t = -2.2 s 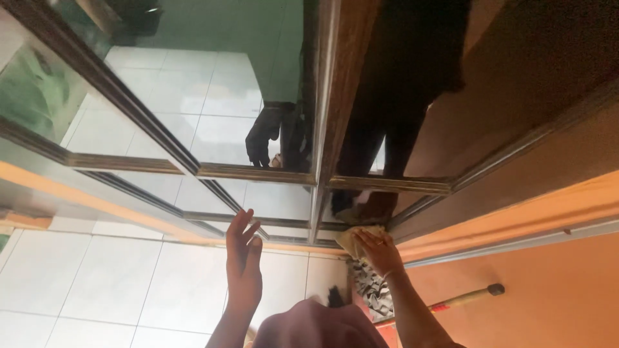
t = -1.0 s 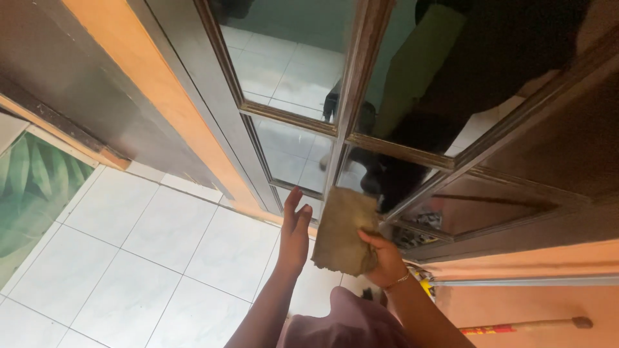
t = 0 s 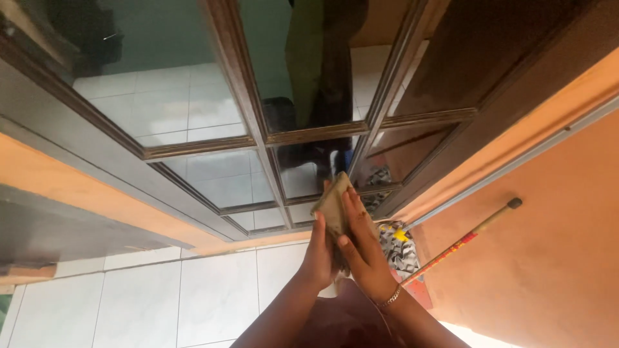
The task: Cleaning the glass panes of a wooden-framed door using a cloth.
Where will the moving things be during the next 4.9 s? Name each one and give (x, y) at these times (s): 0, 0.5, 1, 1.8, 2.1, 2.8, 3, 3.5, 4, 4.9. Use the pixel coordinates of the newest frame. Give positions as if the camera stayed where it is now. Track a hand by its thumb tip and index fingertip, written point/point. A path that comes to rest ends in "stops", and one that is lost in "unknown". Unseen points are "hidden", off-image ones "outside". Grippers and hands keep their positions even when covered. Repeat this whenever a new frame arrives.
beige folded cloth: (335, 213) (350, 228) (346, 237) (361, 233) (373, 232) outside (421, 113) outside (465, 68) outside
left hand: (314, 212)/(341, 193) (340, 215)/(361, 208) (335, 217)/(352, 216) (352, 221)/(356, 207) (344, 207)/(352, 189) (283, 190)/(277, 170) (274, 186)/(267, 163) (259, 194)/(254, 178) (279, 193)/(265, 174) (259, 200)/(251, 184)
right hand: (341, 233)/(347, 193) (357, 231)/(350, 208) (353, 230)/(346, 211) (364, 228)/(362, 201) (389, 218)/(376, 205) (443, 33)/outside (408, 133)/(394, 107) outside (421, 101)/(438, 50) outside

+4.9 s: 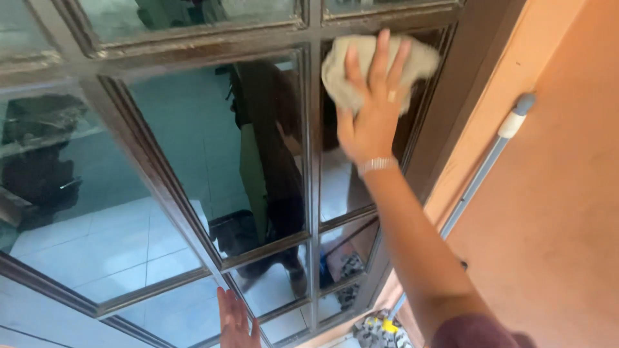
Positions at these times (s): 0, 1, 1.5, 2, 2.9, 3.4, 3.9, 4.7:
beige folded cloth: (375, 70) (350, 217) (243, 160) (239, 171) (15, 146) (141, 289) (51, 213) (195, 331)
left hand: (228, 308)/(219, 293) (228, 329)/(215, 304) outside/(176, 340) outside outside outside unknown
right hand: (347, 94)/(349, 47) (340, 224)/(335, 207) (225, 202)/(193, 171) (216, 200)/(227, 160) (22, 207)/outside (154, 311)/(111, 313) (61, 259)/outside outside/(175, 344)

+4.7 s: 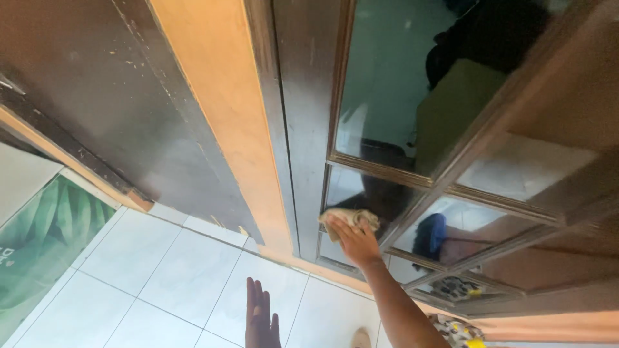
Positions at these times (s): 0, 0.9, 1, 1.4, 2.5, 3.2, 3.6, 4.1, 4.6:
beige folded cloth: (349, 220) (338, 225) (337, 231) (379, 242) (462, 269) outside outside outside outside
left hand: (257, 293)/(249, 282) (242, 291)/(234, 275) (240, 296)/(233, 280) (253, 303)/(245, 279) (354, 266)/(338, 244) (590, 331)/(556, 291) outside/(536, 324) outside/(536, 340) outside
right hand: (343, 237)/(332, 218) (332, 237)/(320, 223) (337, 247)/(325, 230) (387, 264)/(381, 250) (465, 294)/(456, 261) outside outside outside unknown

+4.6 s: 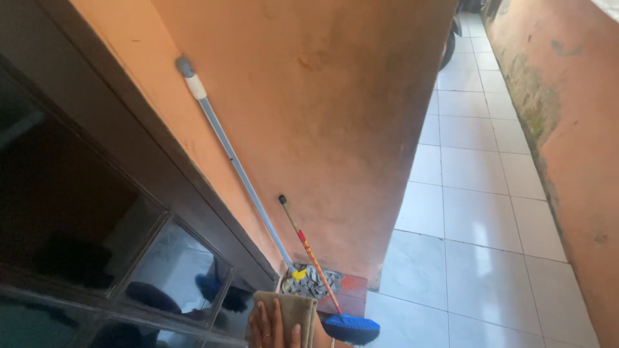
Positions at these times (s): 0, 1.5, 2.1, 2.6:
beige folded cloth: (284, 317) outside (594, 80) outside
left hand: (298, 327)/(274, 303) (581, 217)/(573, 218) (570, 64)/(558, 63) (586, 43)/(566, 34)

